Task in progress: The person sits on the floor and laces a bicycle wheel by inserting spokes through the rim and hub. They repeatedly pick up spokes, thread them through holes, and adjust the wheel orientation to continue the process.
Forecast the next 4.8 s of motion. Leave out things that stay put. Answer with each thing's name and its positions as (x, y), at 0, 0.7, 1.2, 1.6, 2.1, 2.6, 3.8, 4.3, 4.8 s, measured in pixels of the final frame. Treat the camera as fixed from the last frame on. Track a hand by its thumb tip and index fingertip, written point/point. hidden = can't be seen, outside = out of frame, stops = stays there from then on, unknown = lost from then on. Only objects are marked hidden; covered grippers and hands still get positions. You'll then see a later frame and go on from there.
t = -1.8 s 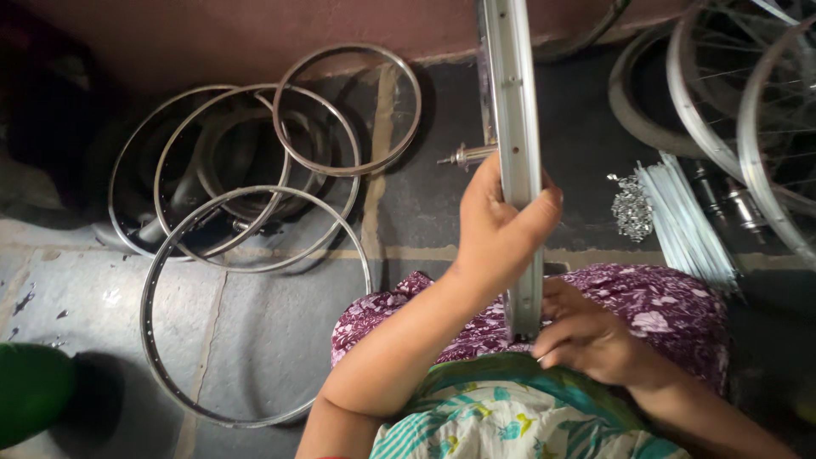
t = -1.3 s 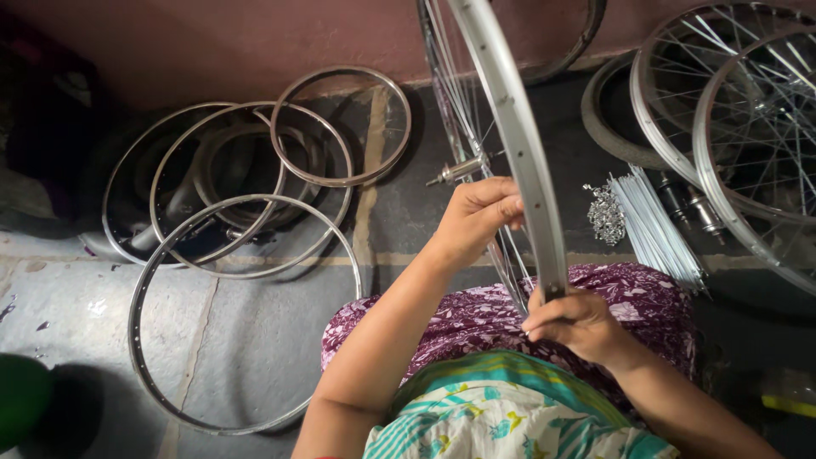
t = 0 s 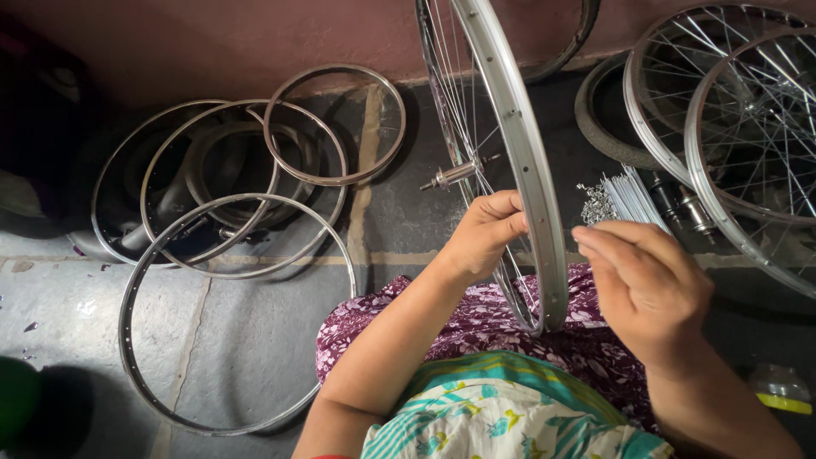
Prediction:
small metal spoke nipple: (574, 231) (543, 219) (542, 221) (544, 224) hidden hidden (543, 226) (539, 225) hidden
left hand: (531, 219)/(541, 218) (530, 215)/(543, 208) (532, 215)/(544, 209) (535, 227)/(547, 217) (537, 218)/(557, 212) (536, 223)/(546, 209) (533, 220)/(550, 219) (531, 219)/(547, 222) (528, 228)/(533, 227)
right hand: (588, 244)/(582, 232) (547, 220)/(549, 212) (546, 222)/(546, 214) (559, 240)/(547, 227) (559, 239)/(548, 225) (548, 219)/(547, 214) (565, 295)/(585, 267) (527, 313)/(566, 283) (525, 313)/(558, 288)

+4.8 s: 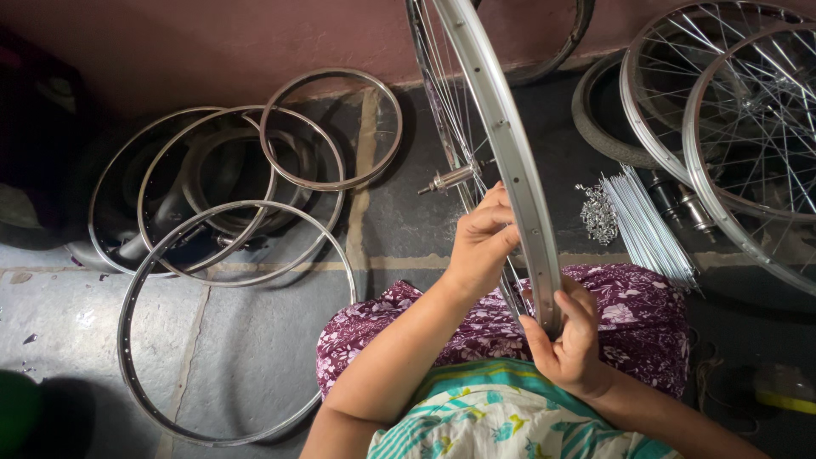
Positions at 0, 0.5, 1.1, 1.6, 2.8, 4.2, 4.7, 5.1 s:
partly laced silver bicycle wheel: (487, 168) (484, 171) (487, 168) (487, 168) (467, 155) (470, 153) (435, 153) (410, 153)
left hand: (527, 233)/(532, 231) (525, 226)/(553, 210) (531, 231)/(535, 225) (526, 233)/(550, 231) (434, 121)/(419, 78) (495, 38)/outside unknown
right hand: (526, 317)/(559, 292) (524, 318)/(551, 296) (529, 315)/(557, 293) (525, 317)/(547, 296) (466, 319)/(479, 286) (470, 305)/(468, 281) (650, 226)/(671, 206) (632, 255)/(640, 243)

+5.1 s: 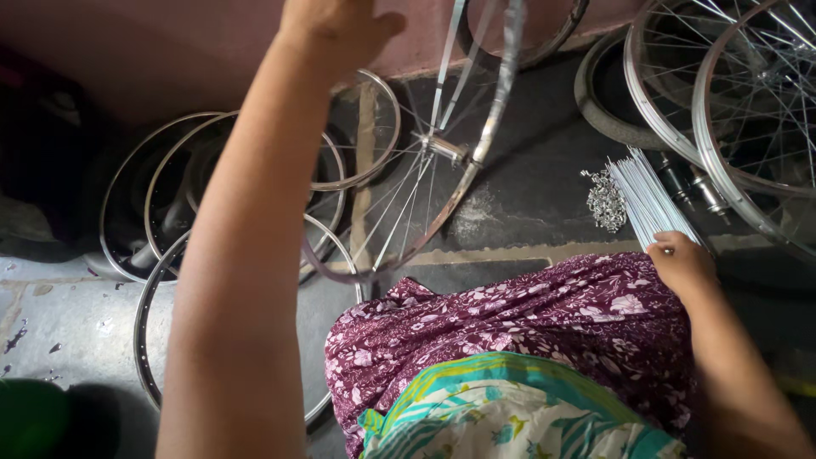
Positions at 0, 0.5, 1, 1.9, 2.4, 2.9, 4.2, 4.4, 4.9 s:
partly laced silver bicycle wheel: (407, 149) (381, 151) (387, 151) (402, 168) (438, 156) (444, 164) (434, 175) (435, 173) (414, 188)
thin steel spoke: hidden hidden hidden (471, 149) (516, 129) (542, 109) (576, 118) (531, 136) (503, 176)
right hand: (644, 241)/(652, 228) (645, 251)/(678, 225) (671, 248)/(692, 244) (472, 179)/(472, 173) (504, 171)/(505, 167) (500, 167)/(501, 163) (522, 155)/(543, 142) (523, 160)/(525, 139) (484, 189)/(481, 185)

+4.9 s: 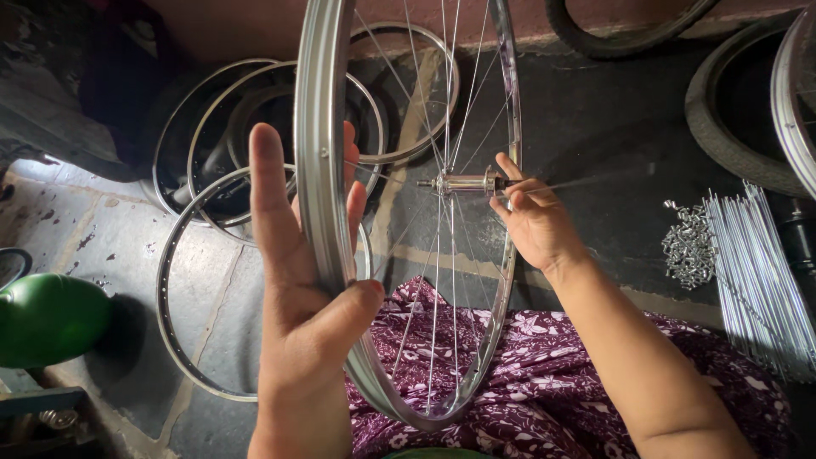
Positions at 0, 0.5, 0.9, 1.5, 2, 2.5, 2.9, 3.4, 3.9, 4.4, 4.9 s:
thin steel spoke: (548, 187) (554, 194) (548, 198) (393, 228) (347, 223) (351, 223) (399, 210) (395, 206) (396, 202) (404, 200) (544, 183)
left hand: (379, 295)/(254, 131) (306, 247)/(294, 174) (435, 224)/(437, 216) (368, 221)/(372, 219) (271, 238)/(294, 223) (281, 233)/(295, 233) (320, 226)/(330, 211) (317, 212)/(330, 203) (316, 208)/(328, 199) (323, 204)/(335, 198) (422, 214)/(420, 203)
right hand: (522, 197)/(520, 192) (501, 208)/(504, 197) (495, 212)/(498, 204) (492, 205)/(505, 180) (497, 202)/(512, 174) (498, 204)/(515, 174) (493, 206)/(510, 174) (492, 206)/(509, 174) (490, 205)/(507, 169) (490, 205)/(506, 169) (498, 201)/(526, 155)

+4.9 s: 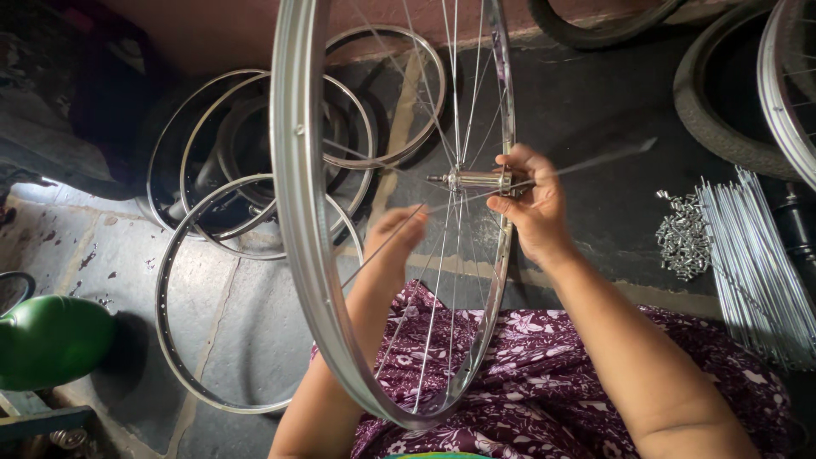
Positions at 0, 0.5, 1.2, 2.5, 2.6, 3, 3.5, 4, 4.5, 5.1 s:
partly laced silver bicycle wheel: (418, 184) (425, 183) (429, 191) (422, 184) (414, 183) (403, 182) (418, 185) (417, 182) (403, 164) (401, 158)
thin steel spoke: (535, 180) (543, 183) (550, 176) (645, 162) (643, 175) (556, 242) (521, 236) hidden hidden hidden
thin steel spoke: hidden hidden hidden hidden hidden hidden hidden (764, 160) (594, 158) (590, 167)
left hand: (415, 218)/(413, 207) (400, 368)/(346, 239) (380, 341)/(379, 236) (365, 324)/(355, 226) (360, 321)/(350, 225) (352, 323)/(340, 226) (361, 332)/(356, 235) (344, 316)/(323, 216) (298, 287)/(241, 198) (261, 292)/(214, 198)
right hand: (489, 201)/(515, 153) (497, 197)/(511, 162) (576, 170)/(577, 164) (788, 137)/(789, 149) (810, 147)/(815, 155) (751, 230)/(797, 224) (725, 272)/(783, 265) (763, 186)/(776, 168) (679, 159)/(658, 162) (571, 168)/(557, 170)

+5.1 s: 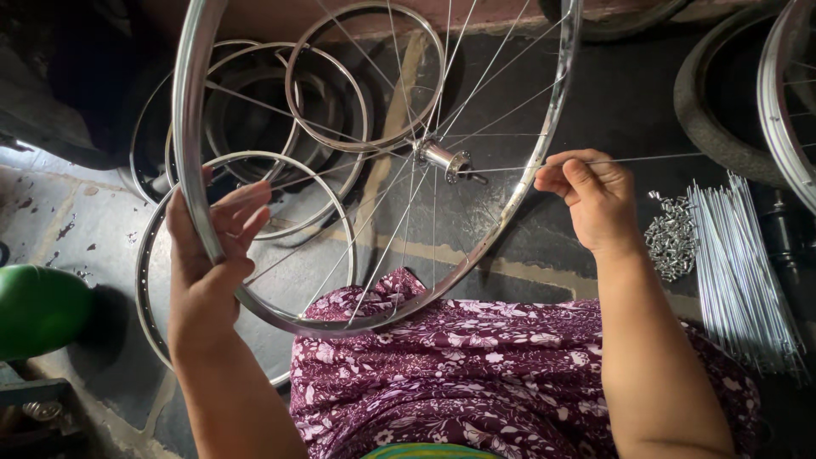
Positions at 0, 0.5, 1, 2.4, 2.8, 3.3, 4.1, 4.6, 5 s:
partly laced silver bicycle wheel: (398, 140) (397, 136) (392, 137) (400, 138) (403, 145) (398, 154) (433, 166) (399, 171) (397, 174)
thin steel spoke: (587, 162) (591, 163) (592, 165) (532, 166) (517, 162) (515, 170) (545, 175) (370, 148) (359, 116)
left hand: (246, 270)/(199, 169) (244, 264)/(196, 164) (243, 268)/(195, 169) (261, 276)/(211, 169) (289, 297)/(226, 193) (300, 223)/(315, 184) (431, 159)/(438, 151) (303, 131)/(309, 130) (275, 69)/(286, 59)
right hand: (568, 162)/(554, 163) (562, 161)/(547, 161) (557, 160)/(541, 159) (534, 167)/(537, 168) (525, 162)/(528, 162) (480, 177)/(483, 155) (507, 182)/(507, 164) (494, 192)/(497, 170) (485, 198)/(489, 174)

